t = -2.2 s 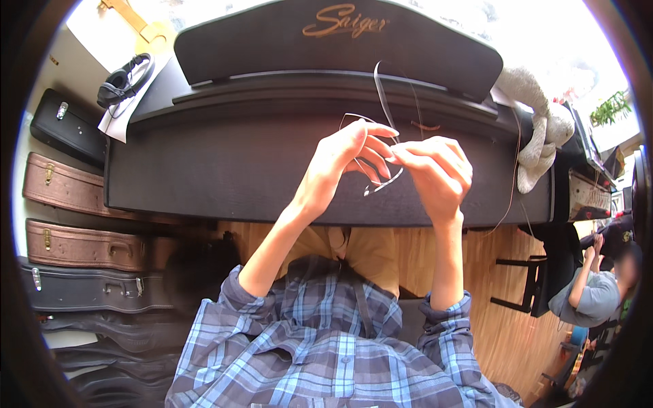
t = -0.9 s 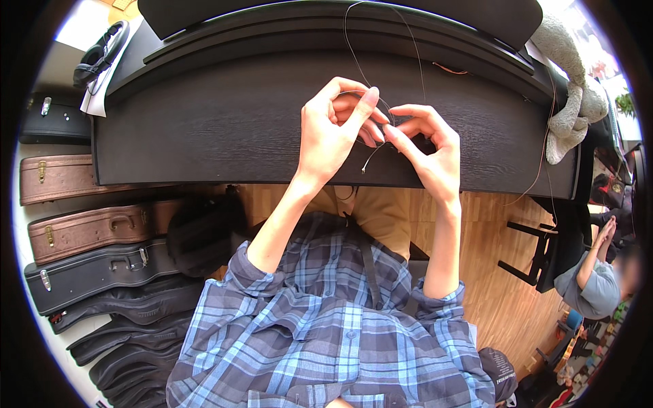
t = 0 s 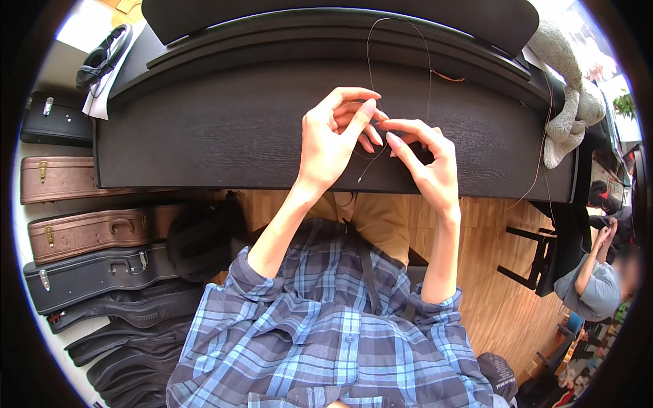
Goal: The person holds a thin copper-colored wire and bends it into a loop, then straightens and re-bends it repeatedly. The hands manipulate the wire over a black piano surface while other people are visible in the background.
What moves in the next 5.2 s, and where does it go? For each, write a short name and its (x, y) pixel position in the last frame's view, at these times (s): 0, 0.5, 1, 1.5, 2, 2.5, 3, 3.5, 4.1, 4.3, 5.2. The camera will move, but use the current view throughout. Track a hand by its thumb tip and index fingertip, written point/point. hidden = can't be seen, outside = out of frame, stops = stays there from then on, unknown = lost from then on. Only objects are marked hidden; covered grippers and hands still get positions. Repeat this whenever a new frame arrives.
thin metal wire (guitar string): (384, 117) (392, 122) (387, 122) (386, 113) (383, 116) (385, 117) (389, 121) (395, 114) (403, 124) (407, 126) (391, 152)
left hand: (373, 105)/(375, 97) (372, 105)/(371, 98) (372, 104)/(366, 103) (378, 121)/(372, 97) (376, 116)/(368, 100) (375, 114)/(356, 94) (381, 123)/(363, 97) (382, 119)/(367, 103) (347, 96)/(353, 100) (339, 93)/(347, 97) (306, 116)/(311, 110)
right hand: (388, 143)/(387, 126) (395, 136)/(400, 118) (394, 138)/(392, 124) (396, 134)/(389, 119) (400, 133)/(393, 115) (396, 141)/(395, 114) (403, 130)/(401, 103) (403, 128)/(409, 103) (419, 124)/(427, 111) (426, 125)/(440, 116) (461, 137)/(488, 131)

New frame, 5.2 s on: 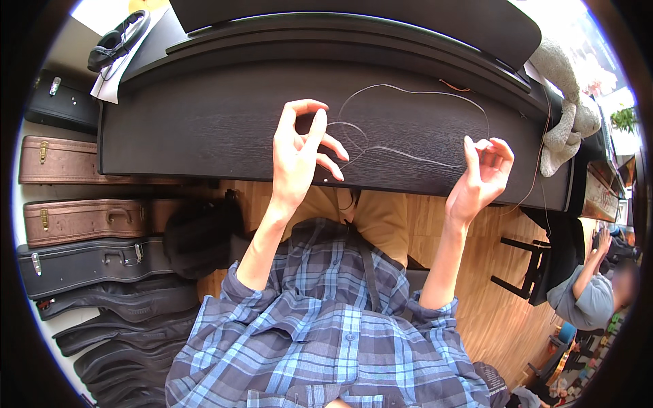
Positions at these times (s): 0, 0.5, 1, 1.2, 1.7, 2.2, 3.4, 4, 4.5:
thin metal wire (guitar string): (400, 153) (393, 169) (409, 158) (408, 161) (411, 149) (411, 140) (428, 131) (424, 125) (430, 135)
left hand: (322, 113)/(326, 109) (321, 103)/(333, 113) (328, 98)/(338, 107) (355, 100)/(353, 100) (355, 97)/(356, 94) (373, 103)/(372, 96) (387, 115)/(393, 115) (387, 116)/(393, 112) (389, 114)/(398, 116)
right hand: (465, 143)/(490, 138) (457, 168)/(470, 137) (498, 160)/(496, 143) (487, 148)/(498, 128) (436, 176)/(435, 169) (402, 145)/(414, 129) (425, 138)/(445, 129) (423, 139)/(426, 127) (433, 140)/(441, 120)

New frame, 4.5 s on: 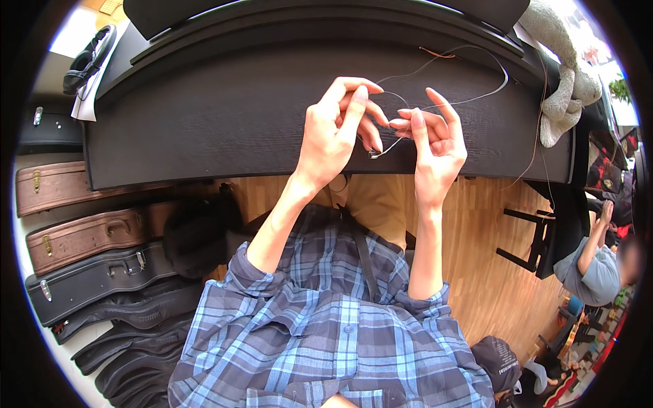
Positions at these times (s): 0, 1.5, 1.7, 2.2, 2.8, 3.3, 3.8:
thin metal wire (guitar string): (413, 109) (390, 105) (387, 105) (387, 103) (383, 108) (387, 111) (391, 116)
left hand: (364, 90)/(375, 92) (387, 110)/(369, 90) (383, 105)/(363, 88) (378, 103)/(358, 84) (379, 107)/(373, 99) (385, 119)/(379, 110) (385, 120)/(383, 114)
right hand: (417, 114)/(426, 91) (396, 126)/(395, 109) (395, 127)/(393, 111) (393, 125)/(392, 108) (385, 130)/(391, 111) (392, 129)/(396, 112) (392, 131)/(398, 119)

